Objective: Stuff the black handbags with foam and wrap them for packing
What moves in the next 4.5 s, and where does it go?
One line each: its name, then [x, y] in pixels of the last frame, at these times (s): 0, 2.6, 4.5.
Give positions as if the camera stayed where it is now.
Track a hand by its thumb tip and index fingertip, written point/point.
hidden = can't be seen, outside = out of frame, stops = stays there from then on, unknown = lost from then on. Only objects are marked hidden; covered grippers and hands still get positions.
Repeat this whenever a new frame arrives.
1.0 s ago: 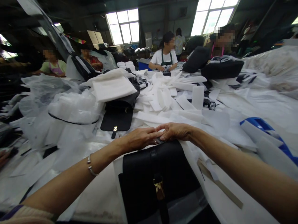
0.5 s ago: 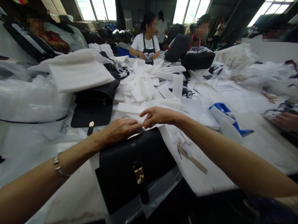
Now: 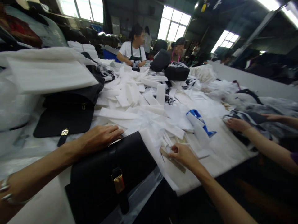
black handbag with gold clasp: [120, 190] [135, 158] [132, 155]
right hand: [171, 155]/[173, 151] [130, 137]/[125, 134] [127, 135]/[126, 131]

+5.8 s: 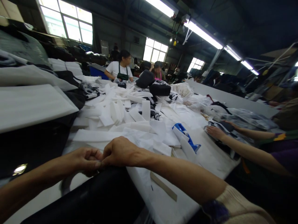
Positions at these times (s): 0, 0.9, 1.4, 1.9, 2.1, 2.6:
black handbag with gold clasp: [100, 202] [109, 194] [114, 189] [108, 196] [109, 195] hidden
right hand: [102, 167]/[104, 162] [105, 167]/[109, 162] [105, 166]/[109, 161] [163, 133]/[162, 131] [198, 137]/[198, 138] [197, 139]/[196, 141]

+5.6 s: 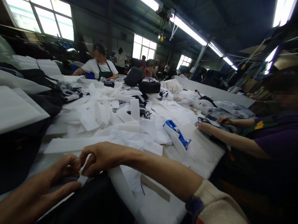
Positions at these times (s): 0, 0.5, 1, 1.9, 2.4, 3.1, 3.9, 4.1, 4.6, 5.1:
black handbag with gold clasp: [95, 205] [95, 203] [94, 207] outside outside outside outside outside outside outside
right hand: [83, 178]/[82, 168] [84, 179]/[84, 175] [82, 189]/[88, 183] [134, 180]/[133, 175] unknown

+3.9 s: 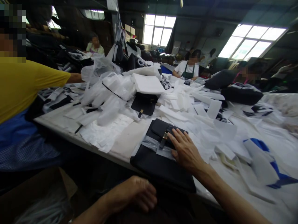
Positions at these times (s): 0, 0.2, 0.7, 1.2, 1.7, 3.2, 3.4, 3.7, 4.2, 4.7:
black handbag with gold clasp: [164, 154] [167, 152] [169, 152] [169, 150] [165, 147] [167, 142] [165, 144] [165, 144] [166, 138] [166, 138]
left hand: [151, 182]/[157, 193] [154, 171]/[159, 171] [160, 149]/[162, 141] [165, 138]/[163, 136] [157, 117]/[157, 120] [157, 122]/[154, 124] [158, 121]/[154, 123] [159, 123]/[159, 124] [160, 120]/[160, 116] [160, 117]/[160, 117]
right hand: [177, 148]/[168, 133] [170, 139]/[162, 128] [172, 135]/[164, 131] [184, 112]/[184, 111] [189, 128]/[185, 130] [184, 129]/[181, 125] [182, 130]/[181, 127] [181, 130]/[183, 128] [194, 124]/[197, 121] [190, 132]/[194, 126]

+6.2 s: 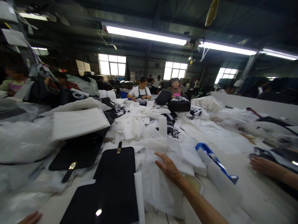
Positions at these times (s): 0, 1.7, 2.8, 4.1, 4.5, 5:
white foam strip: hidden [158, 113] [110, 179] [117, 178] [115, 181] hidden
thin translucent white wrapping sheet: [161, 180] [166, 178] [166, 178] [174, 173] [171, 163] outside
right hand: [158, 159]/[157, 153] [161, 119]/[163, 115] [126, 170]/[126, 175] [158, 210]/[151, 186] [160, 172]/[165, 173] [64, 220]/outside

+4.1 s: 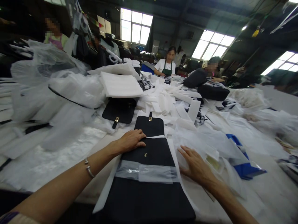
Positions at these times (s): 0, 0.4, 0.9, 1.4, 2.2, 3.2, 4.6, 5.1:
thin translucent white wrapping sheet: [200, 148] [203, 140] [155, 171] [150, 170] [153, 152] [147, 159] [152, 160] [151, 159]
left hand: [145, 145]/[146, 138] [146, 146]/[147, 138] [144, 143]/[145, 140] [142, 143]/[142, 141] [141, 139]/[142, 137] [129, 131]/[130, 133] [148, 142]/[141, 137] [145, 155]/[142, 139]
right hand: [183, 166]/[178, 151] [197, 143]/[199, 145] [135, 148]/[137, 155] [142, 151]/[144, 133] [143, 143]/[143, 141] [137, 149]/[141, 137] [149, 137]/[154, 139] [147, 145]/[153, 134]

